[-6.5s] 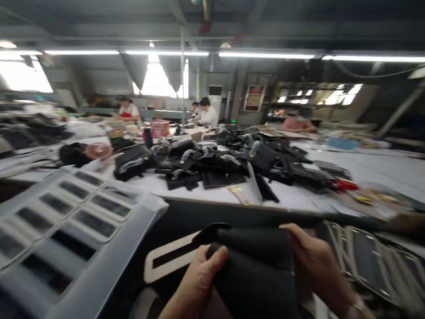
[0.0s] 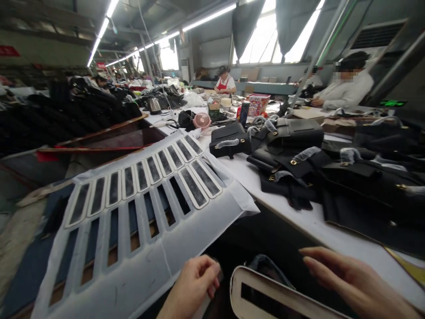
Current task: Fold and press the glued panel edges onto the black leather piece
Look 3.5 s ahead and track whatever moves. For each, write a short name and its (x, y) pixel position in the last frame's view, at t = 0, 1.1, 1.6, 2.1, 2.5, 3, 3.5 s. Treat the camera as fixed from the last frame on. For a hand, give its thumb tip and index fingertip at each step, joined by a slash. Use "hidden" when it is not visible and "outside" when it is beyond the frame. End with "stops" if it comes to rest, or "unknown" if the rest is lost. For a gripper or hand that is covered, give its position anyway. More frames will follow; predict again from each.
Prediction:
black pocket insert with white-rimmed glued panel: (207, 177) (201, 176) (203, 188) (210, 228) outside outside outside
left hand: (219, 263)/(219, 277) (216, 218)/(199, 193) (215, 218)/(199, 195) (192, 217)/(181, 186) (247, 248)/(240, 228) (278, 299)/(273, 274) (279, 295)/(272, 283)

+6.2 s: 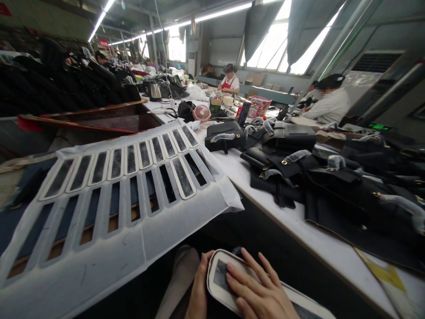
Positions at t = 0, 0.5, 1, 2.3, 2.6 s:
black leather bag body with cream slotted base: (229, 306) (230, 306) (248, 314) stops
black pocket insert with white-rimmed glued panel: (259, 295) (265, 299) (275, 309) (274, 314) (275, 314)
left hand: (205, 256)/(216, 254) (207, 256)/(219, 252) (204, 261)/(217, 253) (199, 263)/(207, 251) (201, 260)/(209, 253)
right hand: (233, 303)/(225, 278) (232, 293)/(222, 277) (229, 295)/(223, 277) (218, 285)/(217, 270) (216, 289)/(216, 273)

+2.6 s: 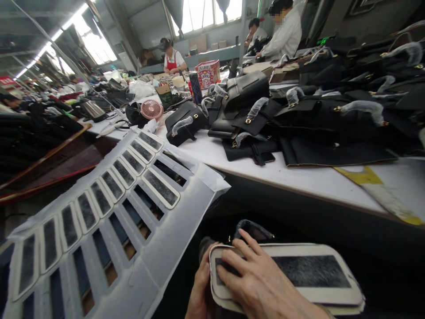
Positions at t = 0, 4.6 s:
black leather bag body with cream slotted base: (259, 297) (293, 256)
black pocket insert with white-rimmed glued panel: (286, 276) (297, 266)
left hand: (205, 263)/(212, 249) (341, 284)/(353, 281)

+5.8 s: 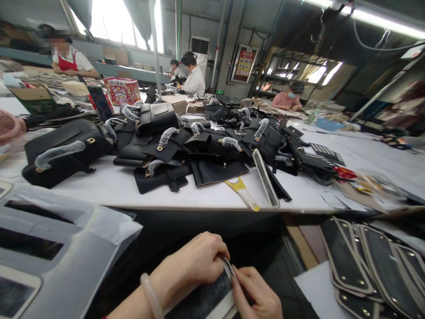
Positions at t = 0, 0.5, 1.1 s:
black leather bag body with cream slotted base: (212, 303) (213, 303) (209, 315)
right hand: (232, 281)/(227, 270) (235, 284)/(226, 270) (231, 279)/(232, 299)

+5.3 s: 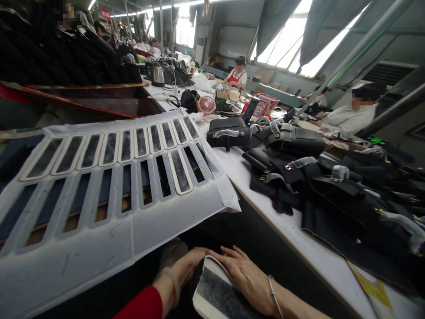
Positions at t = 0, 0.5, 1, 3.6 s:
black leather bag body with cream slotted base: (212, 288) (209, 287) (225, 284) (253, 290)
black pocket insert with white-rimmed glued panel: (224, 295) (220, 294) (233, 299) (260, 309)
left hand: (219, 250)/(217, 258) (222, 252)/(220, 255) (226, 246)/(213, 257) outside
right hand: (224, 258)/(207, 253) (212, 257)/(199, 250) (231, 271)/(216, 252) outside

